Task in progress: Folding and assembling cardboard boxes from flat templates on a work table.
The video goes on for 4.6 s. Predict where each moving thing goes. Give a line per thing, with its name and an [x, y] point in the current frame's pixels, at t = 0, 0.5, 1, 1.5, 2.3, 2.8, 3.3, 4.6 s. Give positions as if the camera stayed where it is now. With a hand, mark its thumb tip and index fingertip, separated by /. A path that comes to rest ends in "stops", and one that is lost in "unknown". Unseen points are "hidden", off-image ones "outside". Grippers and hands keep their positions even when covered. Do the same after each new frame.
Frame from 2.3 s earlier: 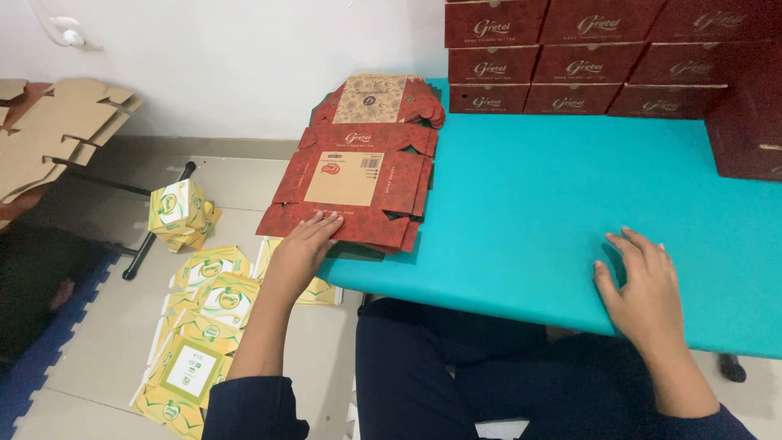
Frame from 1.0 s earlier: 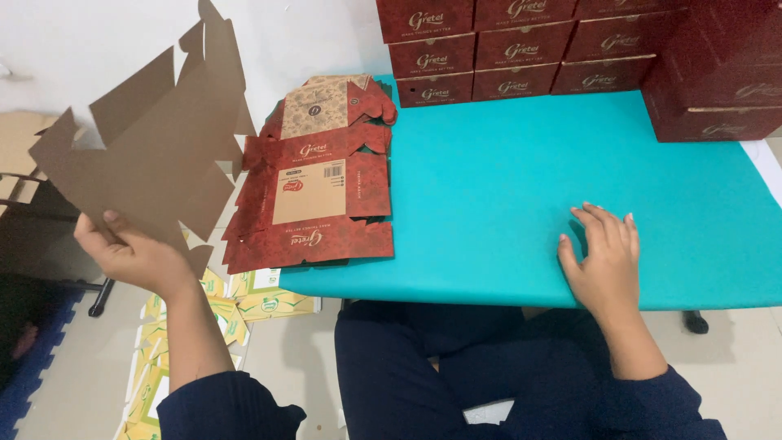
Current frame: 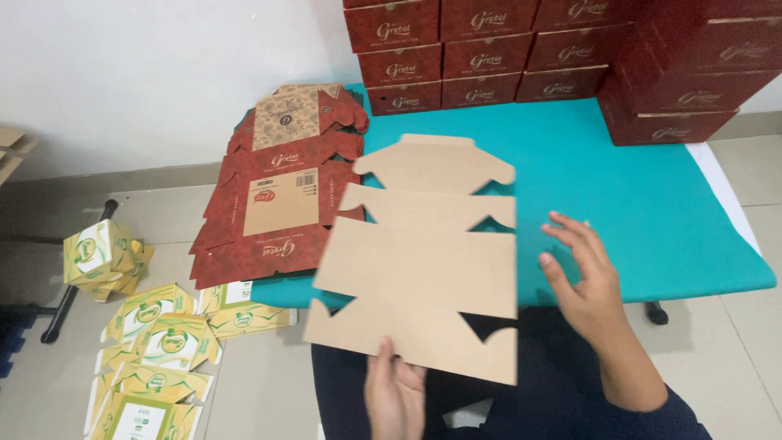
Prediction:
red and brown cardboard box template: [422, 251] [505, 216] [513, 199] [507, 199] [507, 200] [509, 202] [507, 216] [506, 210]
left hand: [385, 342]/[381, 317] [487, 333]/[487, 333] [506, 333]/[514, 314] [508, 322]/[498, 269] [504, 302]/[496, 268] [500, 311]/[494, 273] [501, 326]/[509, 302] [500, 328]/[483, 253]
right hand: [546, 258]/[543, 230] [537, 326]/[528, 311] [559, 275]/[544, 261] [511, 276]/[508, 262] [507, 288]/[503, 276] [544, 278]/[534, 253] [555, 252]/[552, 252] [539, 263]/[533, 253]

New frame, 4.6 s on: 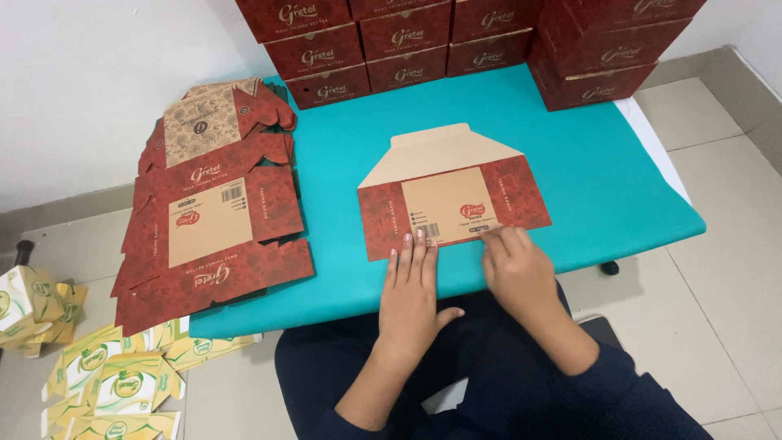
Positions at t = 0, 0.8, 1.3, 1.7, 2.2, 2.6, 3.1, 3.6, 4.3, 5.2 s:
red and brown cardboard box template: [450, 196] [452, 197] [450, 196] [449, 197] [441, 196] [451, 207] [450, 199] [430, 178] stops
left hand: [460, 317]/[432, 244] [462, 306]/[433, 243] [462, 300]/[437, 243] [445, 309]/[414, 249] [437, 313]/[398, 254] [416, 300]/[376, 243] [390, 258]/[381, 248] [414, 242]/[379, 200] [445, 303]/[422, 249] [453, 301]/[418, 252]
right hand: [489, 246]/[482, 235] [475, 252]/[467, 243] [476, 252]/[468, 240] [502, 251]/[493, 240] [482, 191]/[477, 168] [487, 190]/[482, 180] [485, 170]/[473, 127] [450, 250]/[443, 226] [496, 236]/[489, 239] [487, 261]/[468, 240]

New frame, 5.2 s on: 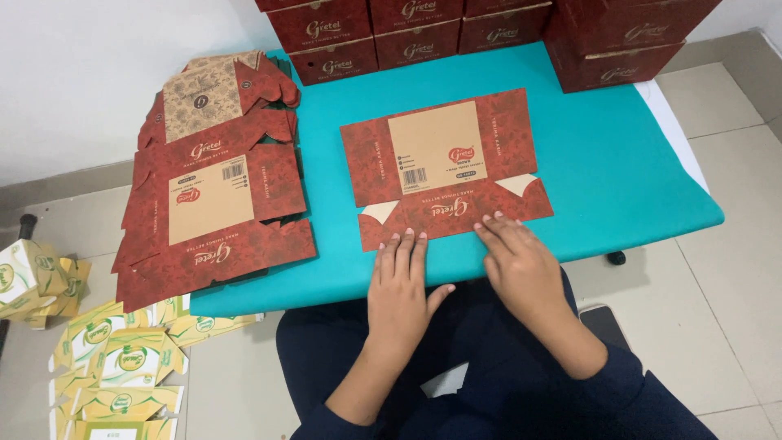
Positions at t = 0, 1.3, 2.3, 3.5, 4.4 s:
red and brown cardboard box template: [442, 165] [446, 163] [463, 170] [472, 175] [470, 177]
left hand: [456, 288]/[422, 237] [466, 292]/[430, 237] [375, 244]/[343, 210] [363, 232]/[359, 222] [383, 278]/[381, 241]
right hand: [493, 249]/[474, 227] [508, 144]/[510, 144] [498, 218]/[483, 217] [387, 271]/[376, 245] [397, 268]/[387, 243]

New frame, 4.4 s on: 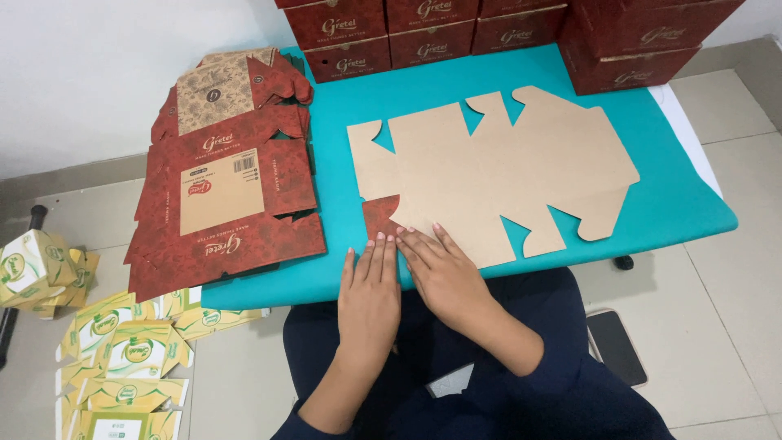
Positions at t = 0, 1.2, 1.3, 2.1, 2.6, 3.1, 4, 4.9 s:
left hand: [392, 276]/[391, 239] [403, 266]/[417, 230] [404, 265]/[415, 232] [415, 266]/[416, 236] [419, 264]/[407, 235] [458, 271]/[452, 230] [517, 281]/[493, 229] [529, 310]/[489, 232]
right hand: [407, 266]/[397, 242] [458, 202]/[455, 177] [457, 204]/[455, 184] [493, 228]/[487, 217] [454, 249]/[450, 230] [455, 256]/[450, 235] [500, 221]/[532, 177] [521, 251]/[506, 228]

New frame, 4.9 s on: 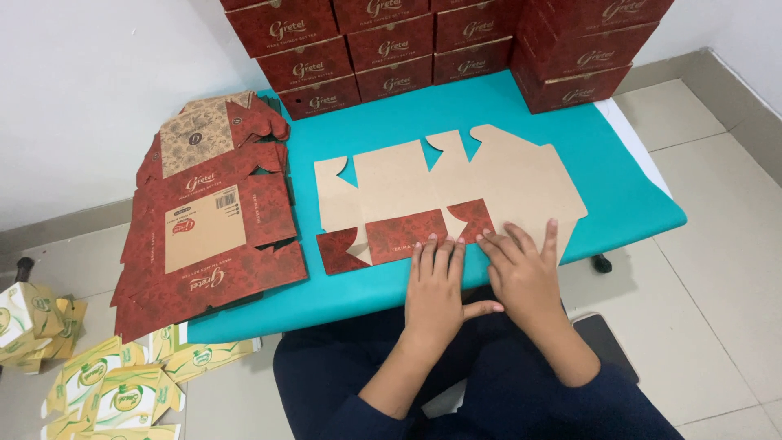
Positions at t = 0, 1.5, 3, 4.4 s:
red and brown cardboard box template: [442, 198] [440, 194] [442, 197] [427, 188]
left hand: [505, 314]/[461, 243] [538, 296]/[503, 232] [532, 306]/[501, 234] [396, 308]/[398, 309]
right hand: [494, 259]/[478, 238] [534, 223]/[549, 196] [586, 221]/[569, 206] [409, 303]/[409, 299]

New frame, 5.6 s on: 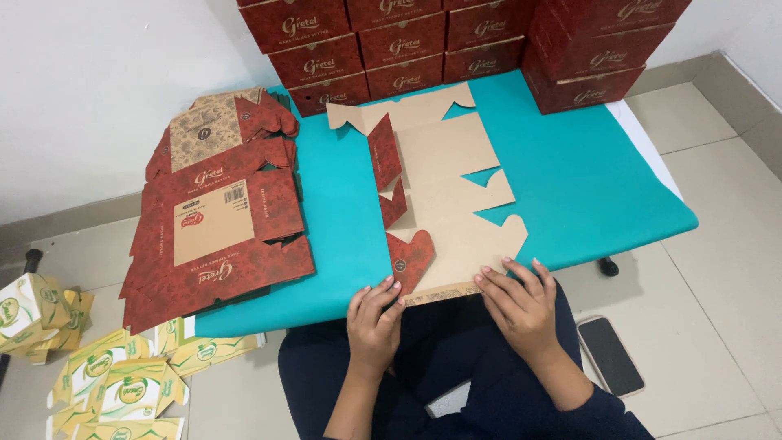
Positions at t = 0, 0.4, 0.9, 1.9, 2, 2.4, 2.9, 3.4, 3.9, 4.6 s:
red and brown cardboard box template: [440, 192] [467, 209] [475, 210] [477, 212] [477, 211] [480, 210] [480, 211] [476, 218] stops
left hand: [399, 302]/[404, 303] [339, 287]/[344, 274] [371, 276]/[368, 257] [375, 283]/[372, 273] [378, 286]/[371, 268] [400, 296]/[372, 271] [405, 293]/[376, 260] [436, 298]/[422, 260] [436, 298]/[424, 261] [451, 300]/[426, 258]
right hand: [483, 285]/[478, 278] [477, 305]/[465, 291] [406, 272]/[409, 266] [388, 284]/[382, 257] [386, 290]/[378, 265] [422, 277]/[413, 256] [428, 278]/[418, 260] [460, 273]/[454, 253] [429, 270]/[431, 255] [453, 279]/[449, 258]

